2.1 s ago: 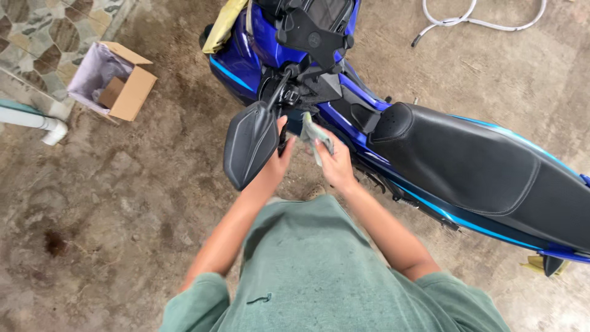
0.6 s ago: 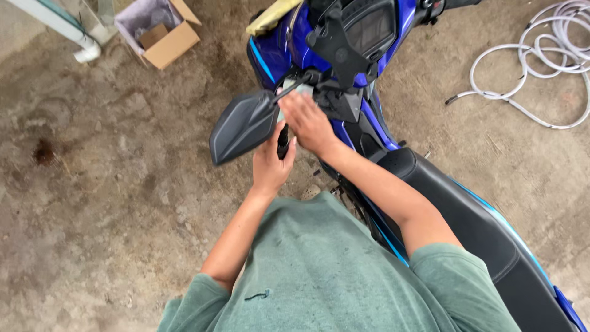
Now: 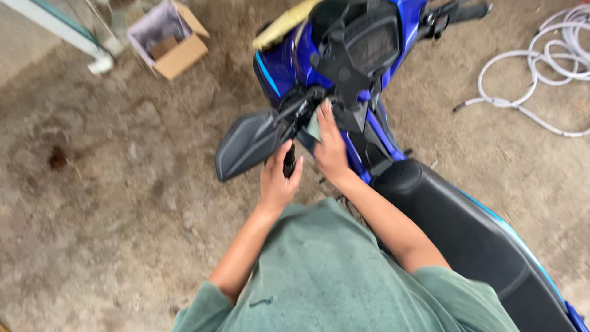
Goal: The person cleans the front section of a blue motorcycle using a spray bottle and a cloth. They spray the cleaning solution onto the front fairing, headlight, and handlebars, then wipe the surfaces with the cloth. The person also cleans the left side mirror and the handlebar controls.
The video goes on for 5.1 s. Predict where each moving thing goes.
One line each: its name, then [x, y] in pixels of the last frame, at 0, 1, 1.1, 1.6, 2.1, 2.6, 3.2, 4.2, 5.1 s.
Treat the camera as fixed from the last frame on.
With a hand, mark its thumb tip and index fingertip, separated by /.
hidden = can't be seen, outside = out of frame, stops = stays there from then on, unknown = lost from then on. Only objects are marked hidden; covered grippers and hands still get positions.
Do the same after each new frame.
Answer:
small black spray bottle: [289, 160] [286, 160] [285, 163] [282, 169] [281, 172] [278, 180] stops
pale green cloth: [316, 122] [319, 129] [318, 128] [292, 135] [337, 148] [341, 152] [292, 131] [309, 116] [277, 147]
left hand: [302, 161]/[288, 142] [298, 161]/[282, 142] [297, 162]/[283, 144] [294, 167]/[279, 151] [291, 167]/[277, 152] [287, 175]/[274, 165] [289, 177]/[275, 168] [286, 175]/[268, 164] [283, 178]/[264, 167]
right hand: [324, 140]/[322, 112] [324, 128]/[318, 124] [323, 116]/[316, 115] [297, 155]/[287, 132] [345, 146]/[338, 138] [340, 153]/[339, 142] [297, 145]/[284, 125] [317, 127]/[302, 117] [281, 166]/[268, 158]

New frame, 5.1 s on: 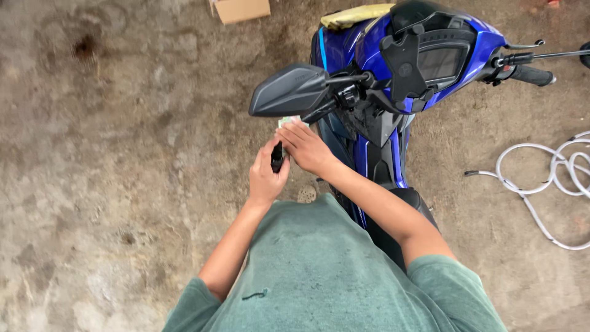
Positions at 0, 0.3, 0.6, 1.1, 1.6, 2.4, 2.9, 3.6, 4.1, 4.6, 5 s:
pale green cloth: [291, 128] [326, 114] [290, 132] [304, 129] [307, 122] [314, 111] [326, 144] [316, 123] [296, 131] [295, 134] [312, 144]
right hand: [286, 147]/[278, 135] [328, 130]/[321, 116] [291, 158]/[283, 145] [304, 146]/[295, 133] [296, 103]/[293, 101] [311, 131]/[304, 117] [339, 138]/[335, 137] [324, 123]/[322, 118] [300, 136]/[295, 132] [297, 140]/[295, 130] [321, 155]/[317, 140]

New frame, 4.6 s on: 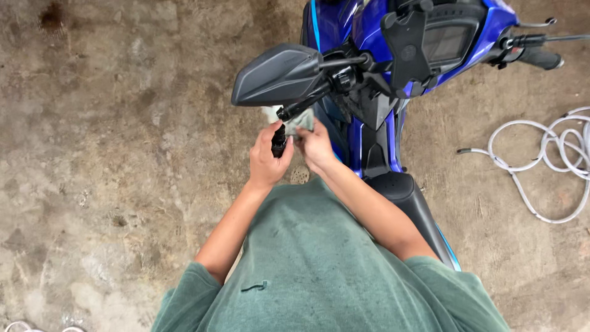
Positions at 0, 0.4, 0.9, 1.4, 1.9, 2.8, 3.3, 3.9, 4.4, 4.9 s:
pale green cloth: [294, 121] [313, 133] [325, 132] [331, 132] [332, 131] [280, 102] [321, 100] [331, 117] [287, 115] [311, 111]
right hand: [297, 127]/[295, 116] [322, 144]/[318, 128] [339, 141]/[337, 133] [344, 136]/[337, 133] [335, 135]/[350, 120] [294, 100]/[282, 98] [321, 119]/[309, 104] [333, 130]/[329, 116] [300, 120]/[297, 108] [309, 113]/[307, 100]

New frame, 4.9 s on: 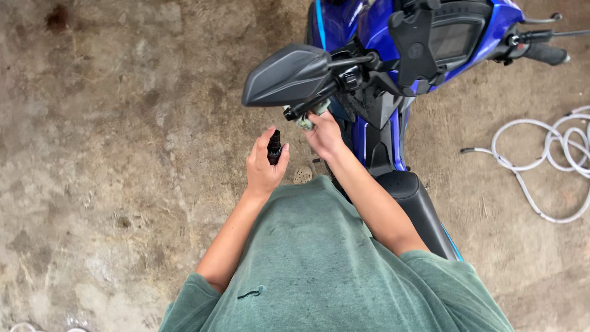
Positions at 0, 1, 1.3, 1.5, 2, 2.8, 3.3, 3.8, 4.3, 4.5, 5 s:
small black spray bottle: [274, 148] [280, 149] [281, 148] [281, 148] [282, 149] [283, 154] [281, 156] [274, 158] [284, 175] [285, 173] [348, 171]
pale green cloth: [312, 113] [324, 118] [311, 128] [323, 116] [317, 118] [314, 120] [328, 110] [336, 151] [338, 177] [339, 180] [385, 160]
left hand: [287, 145]/[271, 127] [292, 148]/[278, 129] [294, 147]/[281, 127] [293, 148]/[280, 128] [295, 149]/[283, 128] [296, 154]/[284, 135] [294, 157]/[284, 136] [287, 162]/[279, 139] [296, 180]/[292, 156] [305, 180]/[298, 157] [366, 173]/[359, 159]
right hand: [310, 116]/[307, 102] [318, 120]/[317, 117] [315, 131]/[312, 120] [318, 118]/[317, 111] [312, 121]/[311, 112] [305, 122]/[305, 120] [318, 115]/[323, 100] [332, 164]/[339, 145] [333, 194]/[343, 174] [340, 196]/[349, 175] [386, 181]/[423, 158]

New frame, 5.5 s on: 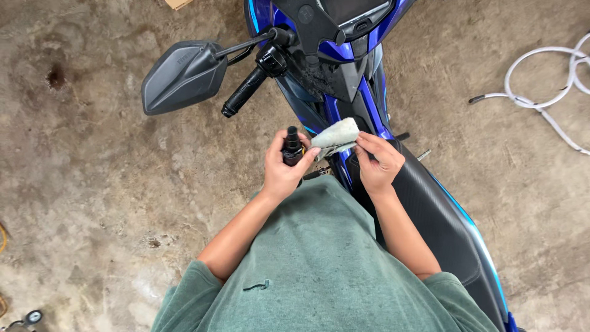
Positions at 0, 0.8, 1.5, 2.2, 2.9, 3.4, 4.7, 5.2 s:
small black spray bottle: [292, 149] [280, 129] [311, 138] [274, 116] [320, 129] [325, 133] [301, 133] [290, 118]
pale green cloth: [335, 137] [313, 123] [338, 138] [359, 132] [390, 126] [385, 130] [355, 125] [364, 114]
left hand: [317, 150]/[303, 140] [303, 118]/[286, 111] [336, 147]/[322, 134] [302, 114]/[286, 108] [343, 146]/[338, 112] [348, 153]/[339, 129] [330, 134]/[313, 119] [315, 119]/[301, 116]
right hand: [355, 142]/[360, 140] [357, 159]/[358, 151] [333, 155]/[335, 153] [430, 120]/[436, 120] [437, 121]/[439, 119] [439, 118]/[438, 113] [379, 132]/[378, 123] [384, 130]/[396, 127]

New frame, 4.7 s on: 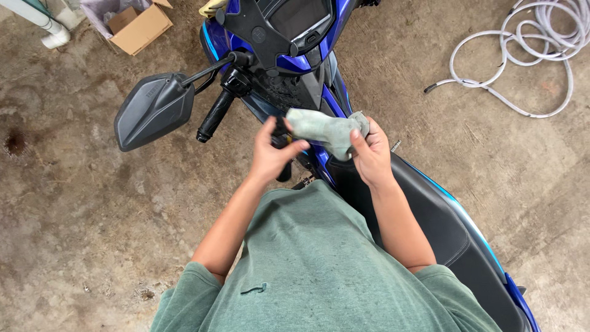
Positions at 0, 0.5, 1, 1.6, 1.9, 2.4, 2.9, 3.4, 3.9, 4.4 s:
small black spray bottle: [281, 148] [268, 136] [259, 133] [300, 160] [289, 142] [271, 138] [277, 142] [263, 139] [268, 142] [287, 149]
pale green cloth: [329, 131] [335, 120] [323, 142] [349, 142] [337, 140] [318, 136] [336, 133] [323, 142] [321, 148] [301, 141]
left hand: [308, 143]/[290, 133] [292, 132]/[278, 132] [282, 126]/[270, 128] [323, 167]/[310, 152] [308, 147]/[298, 141] [291, 146]/[281, 135] [288, 141]/[284, 132] [282, 141]/[280, 134] [288, 145]/[283, 139] [301, 155]/[299, 145]
right hand: [352, 134]/[350, 126] [356, 131]/[366, 126] [351, 130]/[358, 123] [367, 129]/[374, 112] [376, 129]/[365, 120] [351, 142]/[349, 125] [359, 137]/[366, 132] [351, 148]/[347, 134] [343, 151]/[340, 139] [324, 159]/[312, 143]

